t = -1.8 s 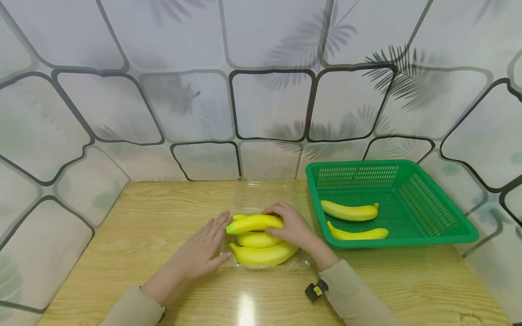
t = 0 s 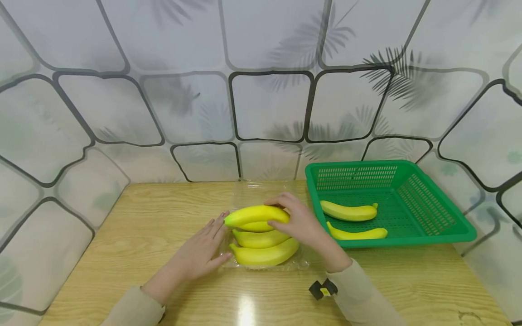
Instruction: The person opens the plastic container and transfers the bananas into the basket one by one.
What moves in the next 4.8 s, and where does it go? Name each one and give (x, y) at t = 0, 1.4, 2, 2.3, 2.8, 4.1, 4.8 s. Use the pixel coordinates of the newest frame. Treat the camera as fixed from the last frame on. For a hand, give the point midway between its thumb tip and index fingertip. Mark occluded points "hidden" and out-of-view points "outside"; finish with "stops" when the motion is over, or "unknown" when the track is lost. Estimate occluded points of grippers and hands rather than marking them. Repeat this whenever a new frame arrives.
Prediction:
yellow banana with green tip: (259, 214) (295, 198) (315, 197) (323, 197) (336, 199) (358, 204) (361, 212)
right hand: (266, 213) (303, 200) (320, 199) (328, 200) (341, 202) (364, 207) (367, 212)

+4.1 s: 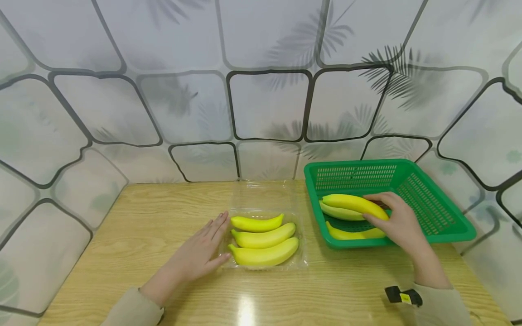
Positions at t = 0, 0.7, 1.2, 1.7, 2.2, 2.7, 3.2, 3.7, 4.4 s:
yellow banana with green tip: (357, 204) (361, 212) (360, 216) (364, 224) stops
right hand: (363, 206) (366, 212) (367, 213) (367, 212) (366, 210) (361, 209) (352, 208) (338, 206) (319, 207)

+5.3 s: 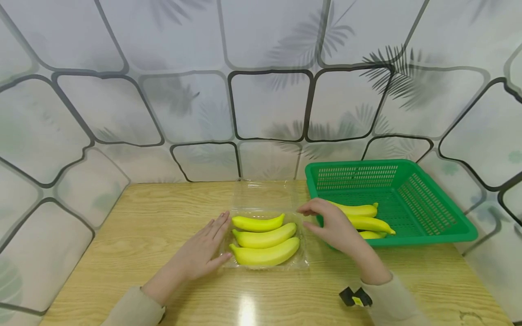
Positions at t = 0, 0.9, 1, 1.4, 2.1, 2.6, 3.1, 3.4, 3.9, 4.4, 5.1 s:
right hand: (299, 217) (282, 231) (280, 234) (274, 241) (271, 251) stops

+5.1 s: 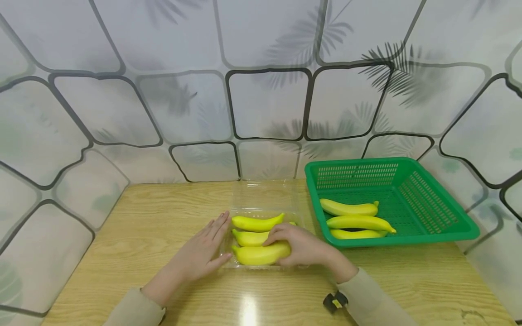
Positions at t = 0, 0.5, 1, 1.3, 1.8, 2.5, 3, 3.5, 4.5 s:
large yellow banana: (265, 255) (264, 255) (263, 253) (263, 249) (265, 246) (266, 241) (268, 237) (277, 227) (306, 210)
right hand: (270, 254) (270, 253) (269, 250) (270, 248) (270, 245) (273, 240) (276, 237) (285, 228) (313, 212)

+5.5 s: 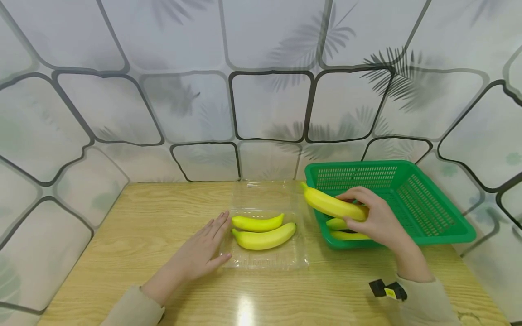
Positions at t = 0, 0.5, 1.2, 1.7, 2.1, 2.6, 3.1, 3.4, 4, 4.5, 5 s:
large yellow banana: (334, 207) (344, 208) (358, 210) (363, 212) (365, 213) stops
right hand: (338, 210) (349, 210) (362, 211) (366, 214) (368, 214) (368, 215) (365, 216) (366, 215) (368, 209) (364, 206) (354, 204)

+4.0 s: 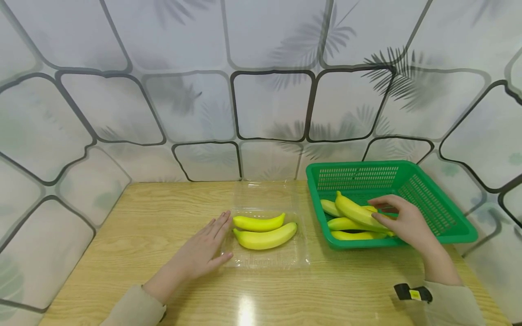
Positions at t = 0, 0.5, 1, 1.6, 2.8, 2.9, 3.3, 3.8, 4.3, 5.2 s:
right hand: (370, 209) (365, 205) (355, 204) (340, 204) (307, 214) (304, 215) (296, 218) (286, 226) (278, 229) (267, 236)

